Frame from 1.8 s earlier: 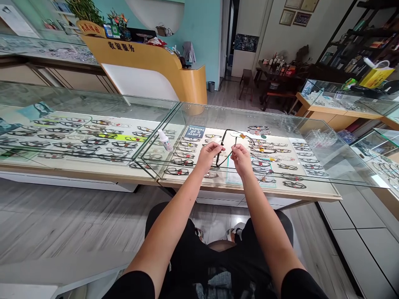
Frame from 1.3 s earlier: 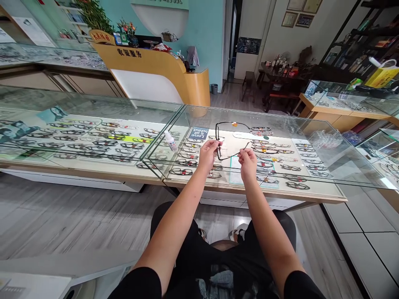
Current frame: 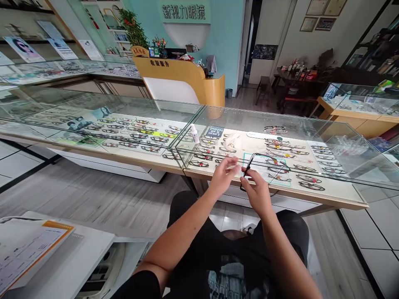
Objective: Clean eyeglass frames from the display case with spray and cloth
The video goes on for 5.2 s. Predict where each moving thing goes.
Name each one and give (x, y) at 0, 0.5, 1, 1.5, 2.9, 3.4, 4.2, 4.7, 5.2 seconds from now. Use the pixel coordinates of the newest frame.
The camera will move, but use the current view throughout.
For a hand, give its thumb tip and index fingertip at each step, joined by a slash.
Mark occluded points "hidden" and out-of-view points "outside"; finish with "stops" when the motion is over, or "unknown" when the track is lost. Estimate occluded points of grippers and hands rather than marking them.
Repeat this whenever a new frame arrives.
black eyeglasses with orange tag: (246, 171) (260, 182) (267, 185) (253, 183) (256, 177) (245, 184) (253, 175) (262, 175) (267, 176)
small white spray bottle: (195, 134) (193, 131) (197, 144) (221, 170) (228, 171) (233, 172) (236, 177) (196, 132) (195, 130)
left hand: (239, 164)/(237, 162) (200, 133)/(190, 129) (194, 130)/(199, 146) (220, 156)/(221, 181) (240, 175)/(229, 172) (247, 180)/(236, 169) (249, 191)/(239, 180) (204, 136)/(199, 133) (200, 135)/(197, 131)
right hand: (243, 177)/(240, 172) (257, 187)/(253, 185) (263, 191)/(258, 185) (253, 188)/(244, 187) (259, 178)/(250, 178) (251, 184)/(240, 186) (258, 175)/(247, 172) (266, 176)/(256, 173) (269, 178)/(260, 174)

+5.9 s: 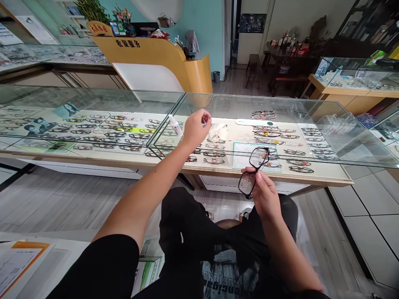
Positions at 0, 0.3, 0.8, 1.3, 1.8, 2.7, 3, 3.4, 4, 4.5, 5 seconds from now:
black eyeglasses with orange tag: (254, 171) (260, 171) (260, 171) (256, 171) (256, 169) (245, 168) (243, 171) (234, 181) (230, 183) (229, 183) (226, 183)
cream cleaning cloth: (218, 131) (218, 131) (216, 127) (220, 125) (228, 155) (231, 181) (224, 180) (214, 176) (220, 173) stops
left hand: (208, 121)/(209, 121) (219, 126)/(211, 125) (218, 119)/(212, 118) (219, 126)/(220, 110) (226, 157)/(234, 132) (232, 173)/(234, 172) (229, 170)/(230, 168) (220, 165)/(219, 161) (222, 165)/(216, 175) (227, 168)/(226, 170) (223, 165)/(222, 176)
right hand: (257, 173)/(248, 170) (263, 174)/(253, 171) (262, 174)/(253, 169) (258, 175)/(249, 171) (259, 174)/(248, 171) (247, 173)/(237, 170) (246, 174)/(235, 172) (237, 183)/(229, 187) (232, 183)/(223, 188) (231, 186)/(223, 189) (227, 184)/(221, 188)

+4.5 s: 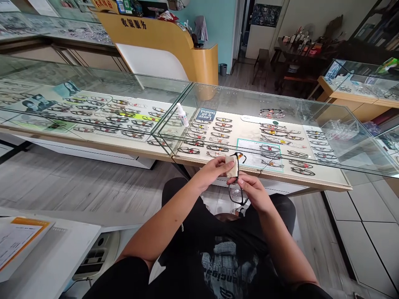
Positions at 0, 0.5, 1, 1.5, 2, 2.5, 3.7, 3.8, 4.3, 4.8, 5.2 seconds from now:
left hand: (236, 162)/(232, 165) (232, 159)/(229, 171) (233, 173)/(229, 168) (234, 170)/(233, 170) (236, 174)/(232, 175) (240, 169)/(233, 171) (232, 157)/(229, 166) (235, 164)/(230, 165) (237, 156)/(232, 167) (242, 169)/(234, 167) (241, 171)/(237, 166)

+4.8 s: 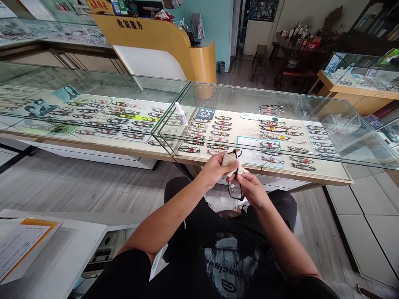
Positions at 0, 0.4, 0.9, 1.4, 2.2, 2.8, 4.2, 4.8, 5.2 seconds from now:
black eyeglasses with orange tag: (236, 174) (240, 173) (238, 172) (234, 173) (234, 173) (244, 172) (240, 164) stops
cream cleaning cloth: (231, 163) (233, 162) (227, 162) (228, 163) (231, 162) (225, 157) (235, 189) (235, 189) (238, 184)
left hand: (241, 165)/(233, 164) (240, 167)/(236, 162) (232, 154)/(231, 165) (236, 159)/(232, 164) (233, 153)/(231, 165) (223, 168)/(228, 153) (241, 170)/(233, 179) (240, 168)/(237, 175) (241, 170)/(234, 176)
right hand: (238, 176)/(231, 180) (243, 172)/(236, 178) (239, 173)/(232, 179) (235, 174)/(228, 180) (234, 175)/(227, 180) (247, 167)/(237, 169) (240, 166)/(237, 169) (242, 163)/(237, 164) (240, 163)/(236, 168)

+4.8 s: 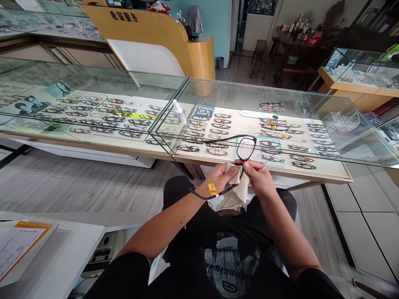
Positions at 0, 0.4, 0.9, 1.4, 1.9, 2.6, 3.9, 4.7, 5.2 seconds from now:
black eyeglasses with orange tag: (241, 164) (241, 163) (255, 161) (243, 176) (234, 181) (233, 185) (241, 163) stops
cream cleaning cloth: (236, 190) (239, 185) (226, 172) (208, 183) (218, 190) (213, 197) (239, 178) stops
left hand: (241, 168)/(238, 176) (242, 171)/(234, 176) (220, 156)/(220, 169) (214, 161)/(207, 171) (225, 175)/(213, 181) (220, 187)/(215, 178) (242, 166)/(240, 173) (240, 168)/(241, 175) (246, 173)/(241, 176)
right hand: (242, 163)/(237, 164) (241, 164)/(237, 168) (255, 164)/(252, 165) (251, 177)/(241, 174) (244, 184)/(237, 181) (241, 191)/(239, 188) (243, 162)/(240, 164) stops

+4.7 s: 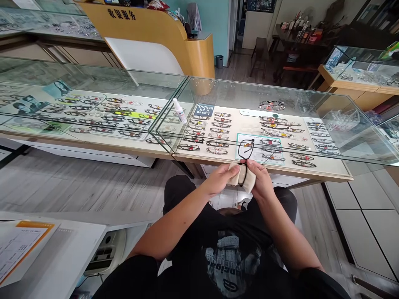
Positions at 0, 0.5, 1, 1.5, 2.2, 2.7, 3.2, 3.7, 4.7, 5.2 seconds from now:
black eyeglasses with orange tag: (245, 161) (244, 161) (245, 162) (243, 169) (252, 167) (240, 172) (236, 173) stops
cream cleaning cloth: (243, 177) (241, 175) (241, 176) (234, 180) (227, 160) (231, 167) (228, 168) (229, 166) (230, 167) (233, 168)
left hand: (242, 167)/(242, 173) (247, 172)/(241, 174) (245, 179)/(245, 172) (239, 168)/(235, 180) (226, 162)/(230, 163) (232, 163)/(234, 171) (237, 165)/(231, 166) (235, 161)/(232, 166) (237, 163)/(233, 160) (236, 172)/(233, 170)
right hand: (247, 160)/(242, 162) (246, 160)/(242, 161) (248, 160)/(242, 162) (250, 173)/(240, 166) (257, 167)/(253, 166) (241, 169)/(240, 174) (236, 172)/(238, 177) (237, 173)/(237, 177) (237, 174)/(238, 181) (240, 172)/(236, 177)

